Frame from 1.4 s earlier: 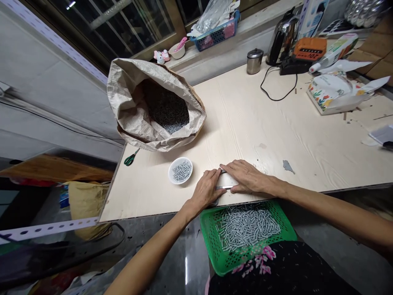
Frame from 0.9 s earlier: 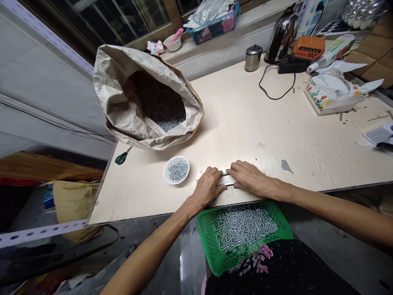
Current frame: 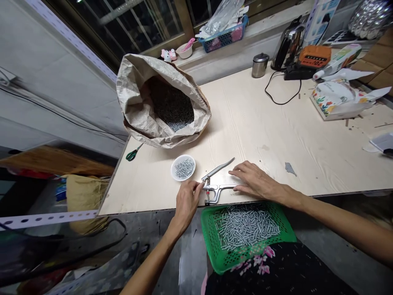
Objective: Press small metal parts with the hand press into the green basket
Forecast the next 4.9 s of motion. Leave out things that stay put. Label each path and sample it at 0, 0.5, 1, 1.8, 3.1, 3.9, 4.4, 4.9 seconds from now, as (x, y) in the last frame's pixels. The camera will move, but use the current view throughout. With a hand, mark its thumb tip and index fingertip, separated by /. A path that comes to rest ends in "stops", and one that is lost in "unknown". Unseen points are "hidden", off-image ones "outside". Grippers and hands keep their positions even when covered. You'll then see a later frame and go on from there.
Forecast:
silver hand press pliers: (217, 185) (215, 183) (212, 180) (210, 179) (215, 179) (214, 184) stops
small metal pin: hidden hidden hidden hidden (206, 188) (208, 198) stops
left hand: (204, 184)/(204, 189) (208, 194)/(203, 200) (198, 192)/(198, 197) (180, 170)/(181, 171) (208, 186)/(207, 189) (214, 196)/(205, 202) stops
right hand: (235, 187)/(229, 174) (228, 181)/(229, 183) (227, 179)/(227, 183) (225, 179)/(225, 182) (227, 179)/(227, 180) (225, 182)/(227, 184) (226, 187)/(224, 174) (229, 189)/(221, 166)

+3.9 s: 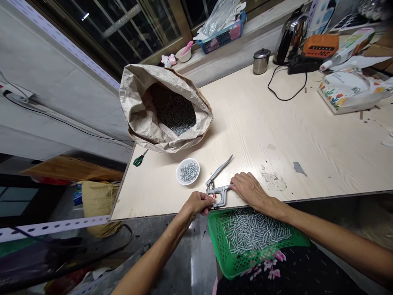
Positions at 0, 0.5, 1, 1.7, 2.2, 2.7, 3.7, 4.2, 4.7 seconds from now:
silver hand press pliers: (220, 187) (222, 187) (222, 186) (222, 187) (223, 187) (234, 180) (221, 184) stops
left hand: (220, 199)/(211, 205) (222, 199)/(212, 206) (222, 199)/(213, 205) (222, 199)/(215, 204) (221, 193)/(217, 192) (235, 185)/(233, 180) (215, 195)/(213, 198) (205, 202)/(207, 205) (186, 171)/(188, 172)
right hand: (231, 184)/(233, 186) (232, 190)/(229, 177) (235, 192)/(226, 169) (236, 192)/(227, 168) (236, 188)/(234, 178) (239, 182)/(239, 179) (232, 183)/(233, 185) stops

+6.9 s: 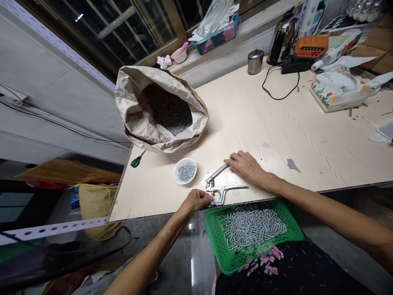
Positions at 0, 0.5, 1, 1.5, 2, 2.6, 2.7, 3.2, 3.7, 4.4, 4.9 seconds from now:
silver hand press pliers: (220, 186) (219, 185) (220, 185) (220, 186) (230, 180) (222, 184) (218, 186) (214, 185) stops
left hand: (217, 197)/(207, 204) (219, 197)/(207, 204) (218, 197)/(212, 203) (214, 196)/(212, 201) (230, 186)/(229, 169) (213, 183)/(211, 175) (204, 185)/(204, 187) (208, 196)/(206, 201) (204, 194)/(204, 199) (188, 181)/(192, 180) (180, 180)/(185, 182)
right hand: (230, 168)/(228, 166) (224, 161)/(225, 164) (234, 192)/(222, 164) (233, 188)/(222, 172) (242, 186)/(235, 173) (237, 183)/(231, 164) (237, 182)/(233, 170) (230, 184)/(232, 186) (228, 184)/(230, 187) stops

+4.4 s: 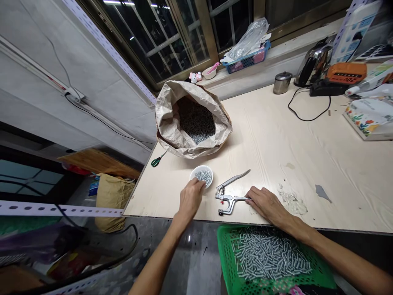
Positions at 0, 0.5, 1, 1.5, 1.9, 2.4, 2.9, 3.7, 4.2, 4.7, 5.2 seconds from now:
small metal pin: hidden hidden hidden (213, 182) (209, 188) (215, 196) (221, 204) (222, 204) (224, 211) stops
left hand: (206, 188)/(209, 188) (197, 185)/(200, 188) (200, 180)/(201, 181) (219, 184)/(217, 183) (214, 189)/(210, 189) (208, 195)/(203, 194) (224, 202)/(220, 205) (226, 204)/(221, 207) (228, 213)/(221, 215) stops
right hand: (247, 198)/(247, 200) (248, 198)/(246, 199) (246, 196)/(247, 197) (214, 179)/(216, 179) (210, 184)/(209, 185) (222, 181)/(222, 182) (242, 192)/(242, 194) (239, 194)/(238, 195) (237, 201)/(236, 199) (229, 211)/(222, 209) (233, 208)/(226, 202)

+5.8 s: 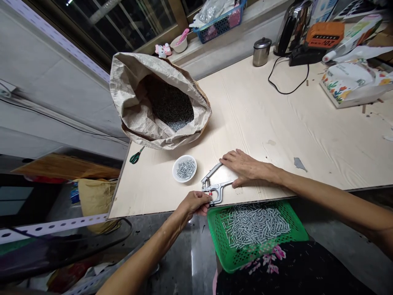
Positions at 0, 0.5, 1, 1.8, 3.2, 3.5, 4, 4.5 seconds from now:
silver hand press pliers: (216, 184) (219, 182) (229, 177) (216, 181) (216, 176) (217, 176) (215, 181) (216, 180)
small metal pin: hidden hidden hidden hidden hidden (194, 175) (208, 191) (210, 192)
left hand: (216, 197)/(210, 202) (218, 190)/(215, 183) (233, 183)/(231, 172) (202, 183)/(203, 184) (183, 169)/(184, 171) (193, 176)/(195, 174) (209, 189)/(209, 191) (213, 190)/(211, 194)
right hand: (233, 187)/(220, 164) (232, 185)/(226, 172) (236, 180)/(232, 172) (235, 182)/(229, 171) (231, 173)/(231, 175) (231, 174)/(231, 176) (233, 176)/(230, 179) (233, 175)/(233, 179)

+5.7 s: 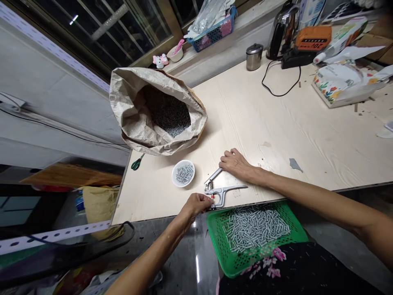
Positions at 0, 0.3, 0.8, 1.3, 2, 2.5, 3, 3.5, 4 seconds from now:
silver hand press pliers: (219, 188) (218, 188) (218, 188) (219, 188) (221, 189) (233, 185) (236, 182) (234, 182) (221, 187)
left hand: (218, 200)/(210, 206) (218, 200)/(210, 206) (218, 200)/(212, 206) (217, 200)/(212, 206) (217, 200)/(212, 206) (235, 192)/(233, 168) (240, 187)/(239, 181) (239, 185)/(235, 176) (213, 197)/(210, 202)
right hand: (222, 166)/(222, 167) (222, 178)/(219, 165) (234, 191)/(223, 170) (234, 191)/(225, 174) (234, 191)/(226, 179) (239, 193)/(233, 174) (244, 187)/(239, 182) (240, 186)/(236, 177) (235, 188)/(234, 188)

